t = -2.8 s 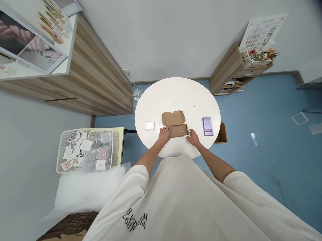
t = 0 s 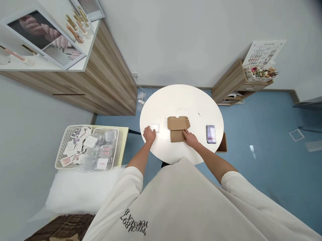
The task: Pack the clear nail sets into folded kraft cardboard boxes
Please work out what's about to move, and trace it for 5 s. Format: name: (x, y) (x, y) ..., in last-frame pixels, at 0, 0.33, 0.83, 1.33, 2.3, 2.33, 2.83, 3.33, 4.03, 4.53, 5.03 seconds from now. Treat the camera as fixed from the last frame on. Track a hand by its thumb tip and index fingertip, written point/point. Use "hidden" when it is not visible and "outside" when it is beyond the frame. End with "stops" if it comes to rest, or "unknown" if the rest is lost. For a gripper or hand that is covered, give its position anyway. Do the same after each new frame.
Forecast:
small whitish nail set case: (154, 128) (155, 128) (157, 128) (177, 133) stops
left hand: (155, 130)/(151, 127) (154, 129)/(149, 128) (155, 130)/(152, 129) (174, 134)/(174, 132) (169, 128)/(169, 126) (169, 128)/(169, 126) (169, 127)/(167, 126) (169, 121)/(170, 122) (171, 118)/(170, 121) (171, 120)/(174, 123) (171, 125)/(172, 126)
right hand: (185, 141)/(182, 133) (185, 141)/(182, 132) (185, 141)/(182, 129) (186, 140)/(185, 127) (185, 140)/(184, 129) (185, 140)/(183, 129) (185, 141)/(183, 130) (187, 131)/(190, 124) (188, 129)/(189, 125) (189, 125)/(187, 125) (189, 127)/(185, 127)

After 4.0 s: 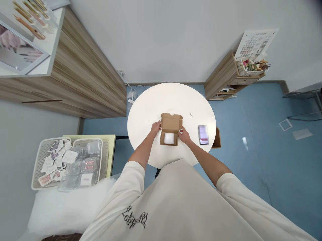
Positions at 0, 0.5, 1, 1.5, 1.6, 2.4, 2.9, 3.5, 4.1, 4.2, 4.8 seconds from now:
kraft cardboard box: (171, 129) (170, 131) (169, 134) (168, 137) (169, 138) (169, 144) (169, 147) (169, 148) (170, 141) (169, 142) (169, 137)
small whitish nail set case: (169, 139) (169, 138) (168, 140) (168, 141) (168, 141) (168, 147) (168, 150) hidden hidden hidden hidden
left hand: (160, 121)/(160, 125) (160, 124)/(163, 127) (160, 130)/(162, 131) (159, 135)/(159, 134) (160, 137)/(159, 134) (159, 140)/(159, 140) (161, 142)/(158, 143) (162, 144)/(159, 147) (163, 144)/(160, 140) (163, 145)/(160, 141) (162, 140)/(159, 136)
right hand: (179, 132)/(180, 127) (180, 128)/(178, 127) (179, 131)/(176, 130) (178, 133)/(176, 132) (178, 134)/(176, 132) (179, 138)/(177, 138) (178, 140)/(178, 138) (177, 143)/(178, 144) (178, 141)/(178, 136) (178, 142)/(178, 137) (179, 138)/(180, 134)

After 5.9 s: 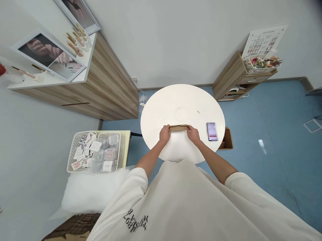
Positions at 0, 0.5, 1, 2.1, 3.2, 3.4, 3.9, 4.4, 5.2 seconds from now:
kraft cardboard box: (178, 128) (178, 128) (178, 127) (180, 134) (178, 138) (181, 136) (198, 133) (225, 134) (225, 136)
left hand: (169, 130)/(170, 127) (169, 131)/(170, 126) (170, 135)/(170, 125) (170, 147)/(172, 138) (169, 149)/(169, 140) (174, 148)/(175, 140) (205, 148)/(205, 139) (242, 150)/(242, 140) (232, 147)/(233, 139)
right hand: (189, 129)/(186, 126) (188, 130)/(186, 125) (184, 135)/(185, 125) (185, 143)/(186, 134) (180, 148)/(181, 142) (185, 148)/(187, 141) (217, 148)/(219, 141) (256, 152)/(259, 145) (241, 148)/(238, 143)

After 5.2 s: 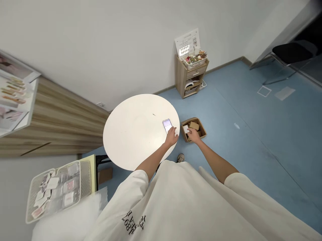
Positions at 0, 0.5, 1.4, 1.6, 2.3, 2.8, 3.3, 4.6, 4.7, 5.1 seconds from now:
clear hinged plastic case: hidden hidden hidden hidden hidden (43, 211) (40, 214) (133, 147) (138, 145) (141, 143)
left hand: (177, 135)/(177, 128) (145, 146)/(144, 139) (115, 171)/(111, 165) (112, 180)/(108, 175) (62, 212)/(56, 206) (47, 217)/(41, 215) (46, 218)/(35, 217) (131, 153)/(129, 146) (134, 152)/(133, 146) (140, 150)/(139, 145)
right hand: (188, 133)/(187, 130) (156, 137)/(154, 134) (124, 158)/(122, 157) (121, 165)/(118, 165) (74, 193)/(71, 193) (56, 205)/(52, 206) (49, 209)/(46, 210) (137, 145)/(140, 143) (141, 144)/(143, 142) (145, 142)/(146, 141)

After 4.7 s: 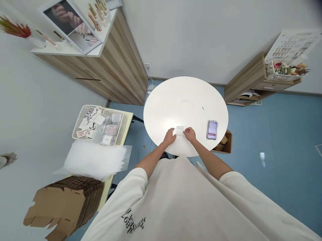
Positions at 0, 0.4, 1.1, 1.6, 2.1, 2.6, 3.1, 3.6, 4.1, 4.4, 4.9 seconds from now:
clear hinged plastic case: (180, 131) (182, 131) (181, 131) (179, 128) (180, 129) (180, 128) (179, 129) (179, 128) (179, 129) (179, 127) (179, 118)
left hand: (175, 135)/(174, 129) (178, 136)/(178, 130) (179, 137)/(177, 129) (177, 129)/(176, 125) (176, 127)/(176, 125) (177, 126)/(177, 126) (177, 127)/(177, 126) (175, 132)/(175, 127) (173, 135)/(174, 131) (176, 135)/(176, 130) (177, 132)/(177, 128)

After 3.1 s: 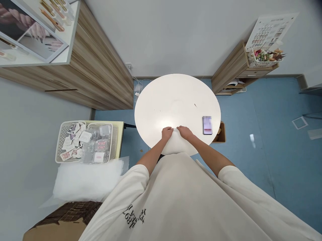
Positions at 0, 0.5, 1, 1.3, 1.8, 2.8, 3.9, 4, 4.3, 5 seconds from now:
clear hinged plastic case: (175, 130) (174, 129) (175, 130) (175, 128) (173, 119) stops
small white insert card: hidden hidden (175, 134) (175, 132) (176, 131) (138, 142) hidden hidden hidden hidden
card of pink press-on nails: hidden hidden hidden hidden hidden hidden hidden hidden (73, 150) (53, 142)
left hand: (173, 129)/(173, 128) (172, 134)/(171, 129) (171, 138)/(170, 134) (173, 137)/(172, 132) (174, 134)/(173, 129) (139, 144)/(138, 139) (72, 156)/(72, 151) (73, 156)/(73, 151) (74, 154)/(75, 150) (58, 144)/(55, 141)
right hand: (181, 133)/(177, 132) (181, 130)/(177, 128) (182, 136)/(180, 134) (181, 136)/(178, 133) (181, 133)/(179, 130) (151, 138)/(147, 136) (79, 149)/(76, 150) (79, 150)/(76, 150) (78, 149)/(75, 150) (79, 143)/(80, 140)

